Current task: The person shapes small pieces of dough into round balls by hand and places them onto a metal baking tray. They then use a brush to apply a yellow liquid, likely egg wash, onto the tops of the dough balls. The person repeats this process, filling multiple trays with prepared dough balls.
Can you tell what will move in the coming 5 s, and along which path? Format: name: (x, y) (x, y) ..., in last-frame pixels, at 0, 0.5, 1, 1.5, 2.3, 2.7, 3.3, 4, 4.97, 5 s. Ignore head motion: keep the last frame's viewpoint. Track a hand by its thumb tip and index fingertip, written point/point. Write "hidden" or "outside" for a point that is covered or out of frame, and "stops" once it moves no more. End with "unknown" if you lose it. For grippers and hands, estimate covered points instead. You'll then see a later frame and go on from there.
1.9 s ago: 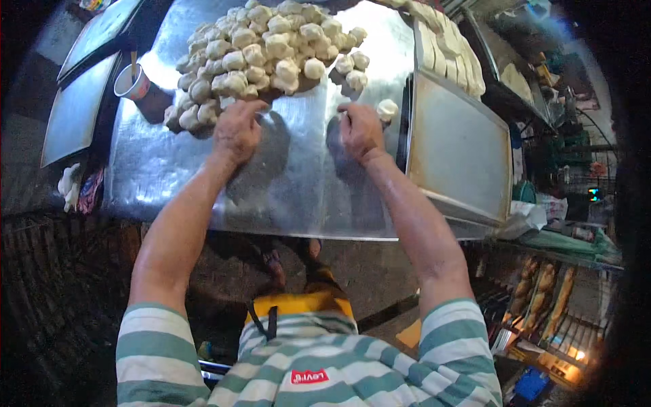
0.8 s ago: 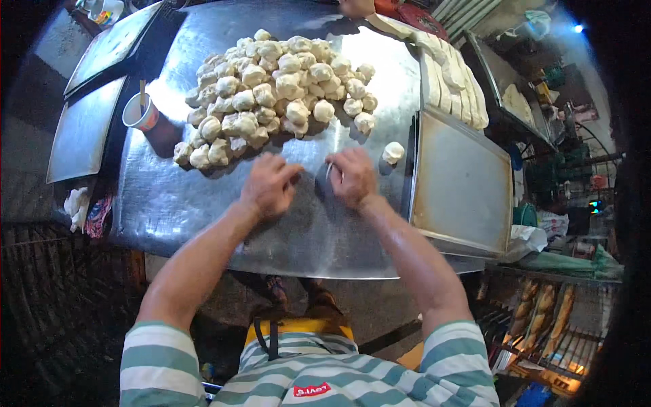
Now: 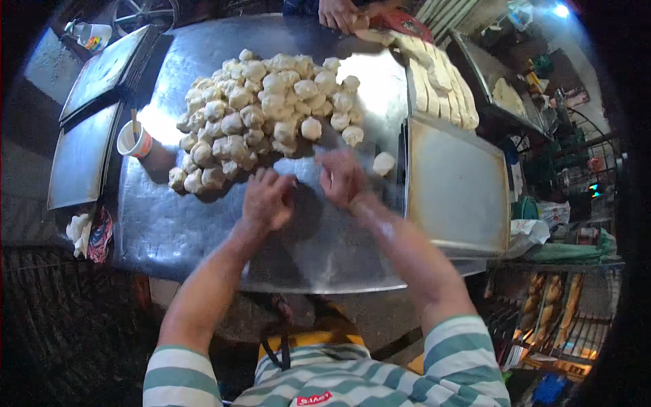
dough ball: hidden (265, 193) (258, 227) (266, 232) (343, 201) (440, 154) (435, 149) stops
dough ball: (333, 179) (338, 173) (335, 188) (343, 192) (394, 185) (447, 165) (456, 157) stops
dough ball: (384, 163) (384, 163) (384, 163) (384, 163) (384, 163) (384, 163) (368, 185) hidden hidden hidden
left hand: (281, 198)/(287, 181) (267, 190)/(263, 177) (259, 186)/(253, 168) (274, 194)/(264, 165) (330, 206)/(322, 189) (430, 156)/(424, 148) (365, 196)/(363, 178) (231, 209)/(237, 194) (258, 225)/(270, 213) (266, 220)/(278, 209)
right hand: (328, 174)/(322, 159) (329, 174)/(328, 161) (333, 193)/(332, 181) (331, 150)/(341, 157) (397, 189)/(396, 176) (449, 165)/(448, 155) (369, 140)/(371, 136) (336, 189)/(334, 182) (340, 199)/(334, 192) (336, 193)/(330, 187)

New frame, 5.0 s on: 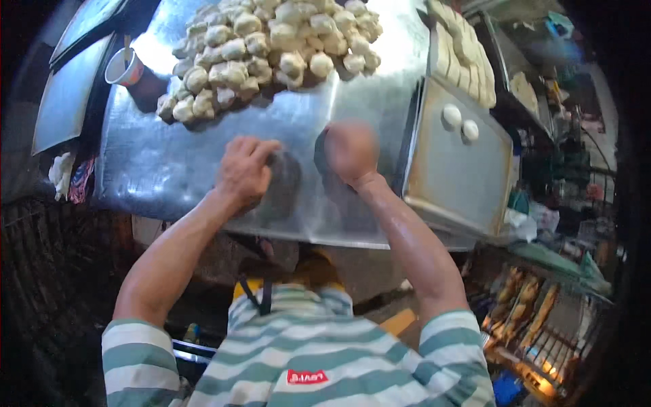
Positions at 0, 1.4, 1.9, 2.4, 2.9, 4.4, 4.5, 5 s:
dough ball: hidden hidden hidden (243, 159) (257, 168) (454, 142) stops
dough ball: hidden (357, 109) (345, 127) (343, 118) (354, 131) (458, 150) (462, 151) (471, 152)
dough ball: hidden (340, 56) (340, 56) (340, 56) (340, 56) hidden hidden (346, 69)
left hand: (259, 154)/(274, 143) (268, 132)/(281, 114) (269, 144)/(281, 127) (252, 151)/(241, 143) (262, 124)/(249, 96) (439, 138)/(435, 126) (439, 137)/(434, 126) (339, 82)/(331, 62)
right hand: (340, 135)/(335, 127) (348, 111)/(346, 101) (340, 117)/(335, 109) (339, 120)/(342, 109) (346, 91)/(352, 98) (458, 151)/(463, 142) (462, 154)/(465, 146) (361, 78)/(368, 70)

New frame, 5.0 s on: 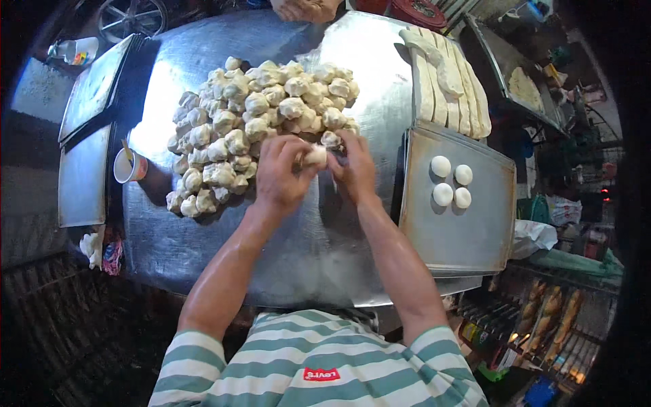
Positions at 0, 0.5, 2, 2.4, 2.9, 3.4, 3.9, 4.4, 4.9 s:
dough ball: (314, 157) hidden hidden hidden hidden hidden hidden (261, 236) (267, 240)
dough ball: (332, 140) hidden (351, 200) (341, 179) (343, 201) (315, 196) (319, 165) (328, 199) (340, 204)
left hand: (314, 165)/(302, 148) (266, 246)/(274, 229) (247, 216)/(255, 201) (253, 204)/(260, 193) (258, 226)/(263, 212) (273, 217)/(280, 209) (281, 205)/(284, 192) (266, 194)/(247, 175) (279, 192)/(258, 163)
right hand: (338, 151)/(344, 139) (317, 228)/(310, 211) (340, 203)/(335, 197) (338, 183)/(332, 175) (333, 187)/(326, 181) (323, 185)/(317, 178) (320, 166)/(317, 158) (326, 201)/(328, 188) (331, 162)/(340, 164)

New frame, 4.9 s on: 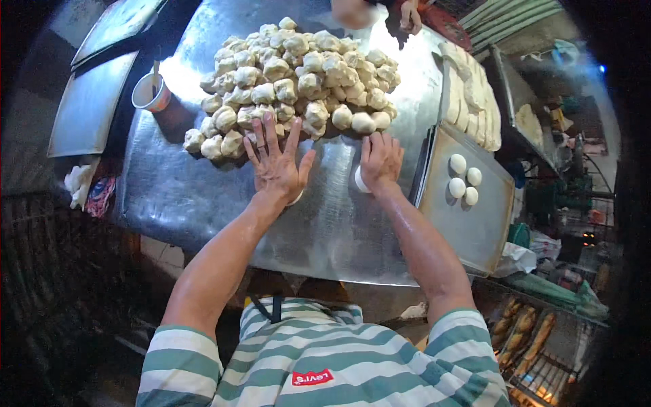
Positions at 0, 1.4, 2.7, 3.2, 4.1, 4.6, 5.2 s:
dough ball: (295, 195) (453, 210) stops
dough ball: (362, 179) (456, 212) (467, 216) stops
left hand: (310, 153)/(296, 120) (436, 208)/(435, 194) (246, 202)/(253, 188) (259, 192)/(267, 179) (260, 199)/(274, 185) (272, 192)/(286, 183) (284, 170)/(296, 162)
right hand: (362, 138)/(369, 142) (456, 215)/(463, 207) (335, 197)/(335, 188) (338, 198)/(339, 190) (325, 192)/(325, 182) (320, 189)/(320, 181) (336, 163)/(336, 152)

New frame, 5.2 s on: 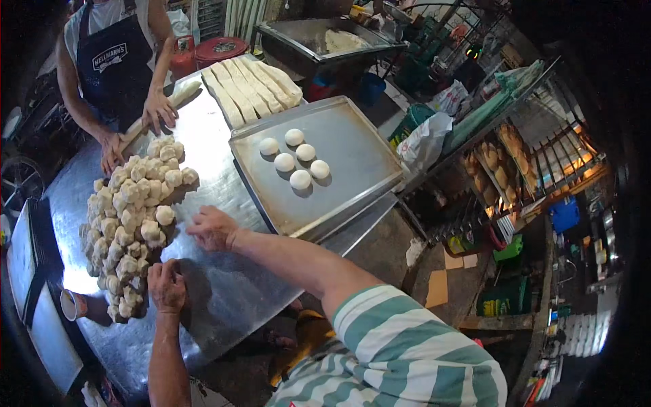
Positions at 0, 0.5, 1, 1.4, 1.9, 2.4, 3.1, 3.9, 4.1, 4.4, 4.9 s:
dough ball: hidden (167, 294) (194, 295) (198, 301) (184, 308) (321, 130) stops
dough ball: hidden (202, 238) (224, 246) (227, 240) (220, 249) (334, 138) (334, 124) stops
dough ball: hidden hidden hidden hidden hidden hidden (181, 201) (173, 331) hidden hidden hidden
left hand: (177, 281)/(177, 269) (170, 289)/(162, 287) (180, 273)/(165, 262) (181, 273)/(161, 259) (183, 308)/(173, 303) (319, 139)/(311, 130) (193, 201)/(183, 194) (181, 331)/(166, 318) (187, 311)/(182, 290) (166, 292)/(160, 276) (157, 308)/(150, 290)
right hand: (202, 243)/(194, 237) (199, 242)/(199, 233) (214, 252)/(217, 248) (187, 215)/(194, 209) (221, 251)/(218, 236) (335, 138)/(334, 129) (282, 139)/(277, 132) (230, 247)/(226, 239) (213, 266)/(205, 255) (216, 235)/(212, 231) (224, 247)/(218, 244)

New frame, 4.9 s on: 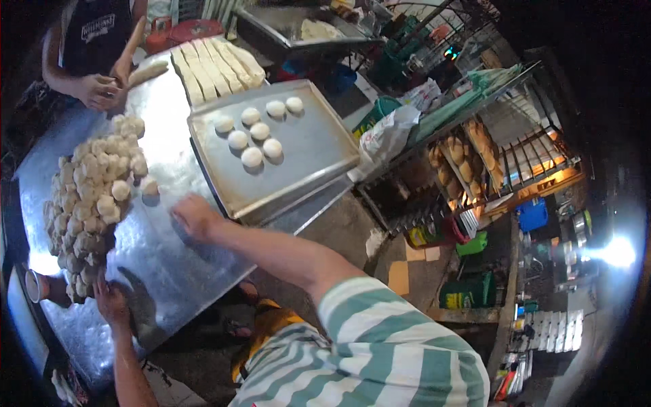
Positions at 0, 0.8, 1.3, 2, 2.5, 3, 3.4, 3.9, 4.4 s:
dough ball: hidden hidden hidden hidden (126, 275) (141, 281) (138, 280) (135, 279) (298, 121)
dough ball: hidden hidden (191, 235) (172, 210) (180, 213) (183, 225) (186, 219) (182, 221) (311, 126)
left hand: (114, 286)/(107, 266) (114, 279)/(112, 260) (133, 290)/(128, 272) (131, 265)/(129, 249) (137, 269)/(129, 264) (129, 256)/(113, 243) (136, 247)/(113, 236) (133, 281)/(123, 272) (287, 134)/(280, 124)
right hand: (178, 223)/(174, 220) (171, 221)/(163, 214) (184, 224)/(169, 218) (176, 214)/(163, 209) (181, 218)/(176, 205) (178, 221)/(176, 214) (162, 193)/(174, 193) (182, 214)/(184, 204) (307, 133)/(308, 123)

